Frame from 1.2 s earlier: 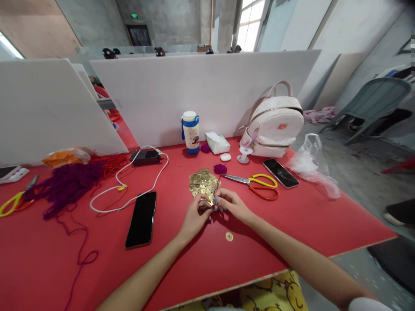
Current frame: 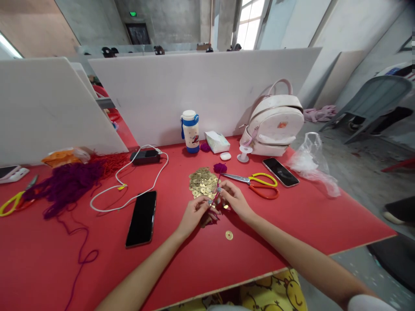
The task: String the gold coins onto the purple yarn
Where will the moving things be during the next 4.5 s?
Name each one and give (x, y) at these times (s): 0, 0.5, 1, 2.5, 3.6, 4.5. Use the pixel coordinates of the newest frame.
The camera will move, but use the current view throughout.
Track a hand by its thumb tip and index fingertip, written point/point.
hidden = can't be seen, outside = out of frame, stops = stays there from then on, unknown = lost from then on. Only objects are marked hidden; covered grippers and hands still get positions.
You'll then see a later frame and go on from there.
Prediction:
left hand: (212, 201)/(212, 204) (207, 196)/(205, 200) (204, 196)/(203, 199) (205, 197)/(202, 201) (215, 213)/(214, 212) (216, 207)/(214, 213)
right hand: (218, 189)/(219, 191) (208, 209)/(205, 203) (208, 210)/(206, 212) (209, 205)/(204, 204) (221, 188)/(222, 195) (227, 184)/(227, 191)

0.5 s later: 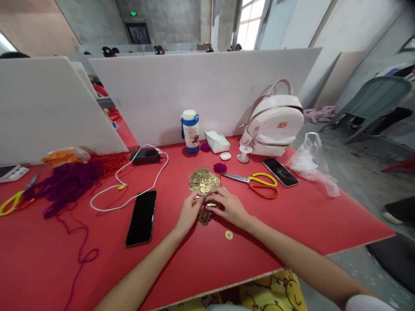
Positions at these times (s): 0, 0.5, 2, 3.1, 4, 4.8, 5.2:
purple yarn strand with strung gold coins: (205, 209) (203, 209) (204, 211) (215, 213) (215, 209) (206, 204) (207, 205)
left hand: (207, 196)/(205, 200) (203, 196)/(203, 199) (204, 196)/(202, 200) (215, 212)/(214, 211) (215, 207)/(214, 212) (205, 196)/(202, 201) (206, 201)/(206, 204)
right hand: (208, 208)/(205, 203) (208, 209)/(206, 212) (208, 205)/(204, 203) (221, 188)/(222, 195) (226, 184)/(227, 191) (213, 207)/(216, 217) (212, 207)/(213, 213)

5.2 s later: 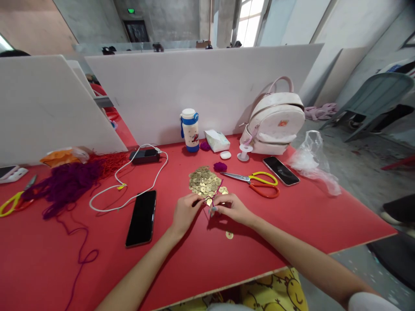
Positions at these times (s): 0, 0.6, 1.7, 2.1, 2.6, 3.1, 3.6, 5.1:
left hand: (206, 200)/(206, 204) (207, 204)/(209, 205) (204, 196)/(204, 199) (202, 196)/(202, 198) (200, 195)/(200, 196) (202, 197)/(203, 198) (208, 202)/(209, 201) (206, 200)/(208, 199)
right hand: (212, 207)/(213, 213) (214, 195)/(215, 199) (217, 194)/(209, 189) (202, 216)/(199, 209) (205, 242)/(205, 242) (215, 205)/(205, 199) (211, 198)/(210, 201) (214, 195)/(212, 197)

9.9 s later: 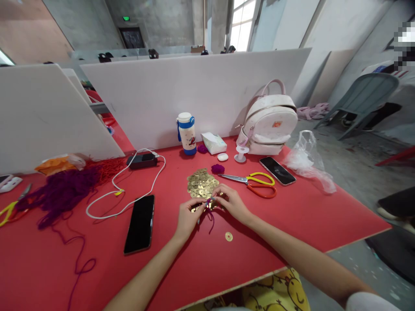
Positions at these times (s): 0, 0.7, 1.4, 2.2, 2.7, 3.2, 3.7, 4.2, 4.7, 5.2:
left hand: (206, 204)/(208, 202) (206, 204)/(208, 202) (205, 204)/(208, 202) (206, 203)/(204, 200) (209, 206)/(209, 204) (211, 211)/(210, 208) (213, 215)/(211, 211) (216, 218)/(215, 216) (209, 202)/(210, 209) (204, 200)/(204, 205)
right hand: (214, 197)/(213, 198) (211, 200)/(213, 201) (236, 173)/(234, 186) (207, 209)/(206, 212) (213, 200)/(206, 199) (215, 194)/(217, 205) (214, 197)/(216, 210) (217, 191)/(216, 201) (215, 192)/(214, 190) (210, 211)/(210, 210)

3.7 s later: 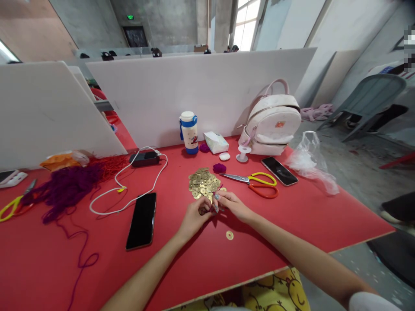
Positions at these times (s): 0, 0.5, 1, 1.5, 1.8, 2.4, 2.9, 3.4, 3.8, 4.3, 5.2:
left hand: (214, 213)/(212, 210) (217, 216)/(216, 214) (210, 200)/(211, 208) (205, 198)/(206, 204) (204, 198)/(204, 206) (205, 197)/(205, 206) (215, 207)/(213, 207) (212, 205)/(212, 210) (208, 201)/(206, 207) (208, 201)/(208, 205) (205, 198)/(205, 203)
right hand: (216, 195)/(217, 208) (218, 190)/(217, 200) (217, 190)/(215, 189) (211, 209)/(211, 208) (212, 210)/(212, 212) (213, 199)/(207, 198) (216, 194)/(212, 197) (220, 190)/(215, 189) (216, 195)/(214, 197) (208, 204)/(206, 203) (209, 205)/(209, 207)

